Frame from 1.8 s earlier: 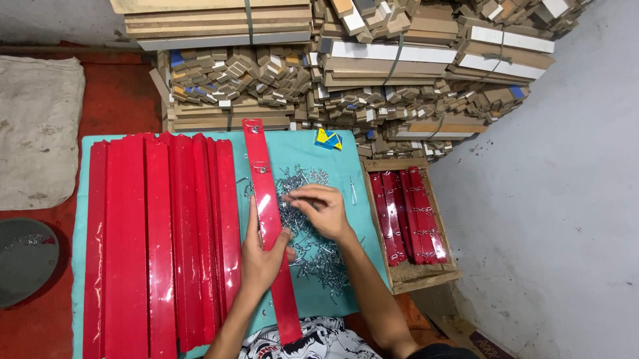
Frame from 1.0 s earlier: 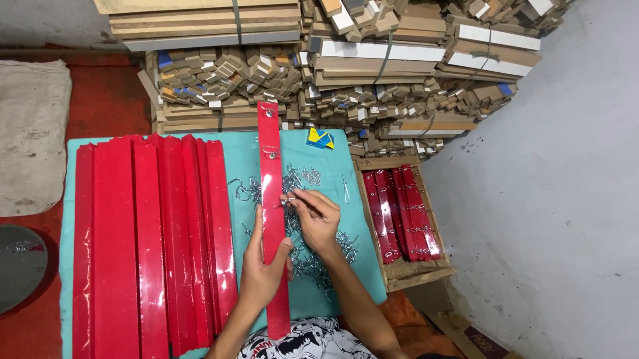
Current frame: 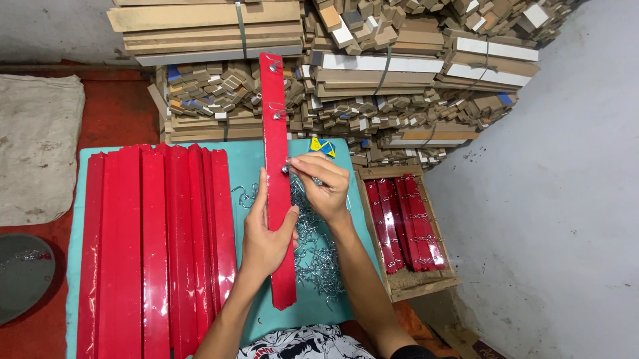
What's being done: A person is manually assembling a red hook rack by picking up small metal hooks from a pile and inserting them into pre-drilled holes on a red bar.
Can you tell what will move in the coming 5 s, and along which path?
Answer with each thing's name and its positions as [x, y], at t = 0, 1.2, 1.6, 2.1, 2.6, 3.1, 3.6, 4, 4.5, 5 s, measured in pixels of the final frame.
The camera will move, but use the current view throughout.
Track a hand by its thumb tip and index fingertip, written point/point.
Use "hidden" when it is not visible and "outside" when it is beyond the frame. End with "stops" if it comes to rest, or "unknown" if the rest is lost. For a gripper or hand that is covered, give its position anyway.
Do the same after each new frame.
red rack bar with hooks: [278, 179] [275, 183] [276, 176] [275, 153] [245, 149] [227, 153] [211, 160] [217, 166] [224, 160] [246, 152]
small metal hook: [286, 168] [277, 171] [277, 166] [276, 138] [245, 137] [227, 143] [209, 149] [215, 154] [221, 146] [245, 139]
small metal hook: hidden hidden hidden hidden hidden hidden [238, 192] [241, 186] [255, 162] [266, 180]
left hand: [295, 211]/[268, 170] [294, 209]/[262, 171] [296, 216]/[265, 176] [298, 240]/[266, 184] [277, 241]/[242, 190] [266, 244]/[228, 195] [249, 248]/[211, 206] [254, 251]/[216, 208] [263, 250]/[223, 200] [278, 245]/[241, 188]
right hand: [288, 167]/[290, 165] [297, 170]/[302, 148] [281, 170]/[286, 145] [279, 147]/[283, 122] [299, 181]/[296, 173] [264, 179]/[264, 176] [239, 194]/[242, 185] [239, 192]/[241, 188] [256, 159]/[258, 154] [270, 180]/[274, 175]

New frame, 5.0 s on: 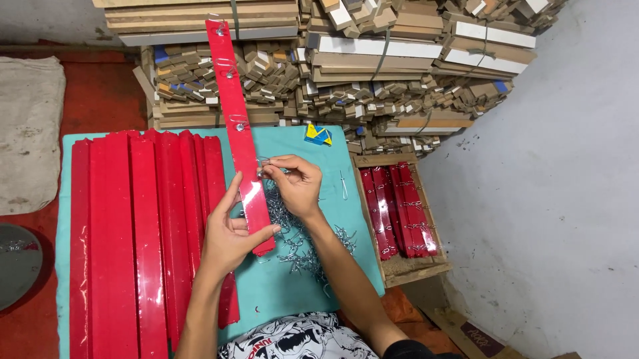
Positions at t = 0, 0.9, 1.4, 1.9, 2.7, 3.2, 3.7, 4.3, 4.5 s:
red rack bar with hooks: [241, 139] [257, 130] [257, 117] [259, 110] [265, 102] [268, 101] [246, 103] [246, 105] [235, 107]
small metal hook: [240, 125] [259, 113] [257, 102] [260, 106] [268, 98] [272, 99] [249, 101] [248, 102] [236, 104]
small metal hook: [262, 168] [269, 162] [271, 150] [274, 145] [279, 150] [276, 156] [261, 155] [251, 150] [250, 152]
left hand: [275, 234]/[235, 176] [275, 213]/[249, 162] [277, 201]/[250, 153] [283, 195]/[248, 151] [280, 179]/[254, 143] [287, 182]/[256, 141] [279, 184]/[237, 141] [277, 188]/[236, 143] [277, 186]/[228, 144]
right hand: [266, 168]/[270, 163] [269, 163]/[276, 163] [269, 151]/[278, 151] [267, 150]/[281, 141] [281, 159]/[285, 159] [279, 161]/[281, 162] [264, 160]/[267, 160] [256, 159]/[262, 159] [254, 160]/[261, 160]

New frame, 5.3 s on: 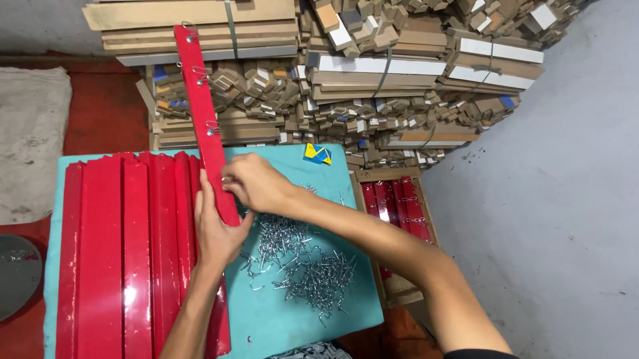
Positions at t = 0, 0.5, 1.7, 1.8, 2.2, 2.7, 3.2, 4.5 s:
red rack bar with hooks: [208, 133] [211, 140] [214, 121] [213, 121] [212, 115] [160, 136] [178, 146] [230, 155]
small metal hook: [212, 130] [215, 136] [217, 116] [217, 115] [221, 112] [163, 130] [179, 141] [232, 147]
small metal hook: [225, 181] [225, 186] [232, 167] [233, 166] [246, 176] [258, 197] hidden hidden
small metal hook: hidden hidden hidden hidden hidden hidden [243, 201] [266, 192]
left hand: [254, 214]/[202, 171] [257, 222]/[206, 176] [259, 211]/[199, 163] [258, 208]/[199, 162] [251, 201]/[200, 163] [218, 206]/[159, 177] [233, 217]/[174, 189] [259, 232]/[219, 194]
right hand: [224, 186]/[233, 187] [229, 192]/[232, 191] [234, 166]/[222, 145] [236, 165]/[222, 144] [254, 176]/[250, 164] [254, 205]/[250, 188] [245, 201]/[242, 199] [282, 187]/[274, 179]

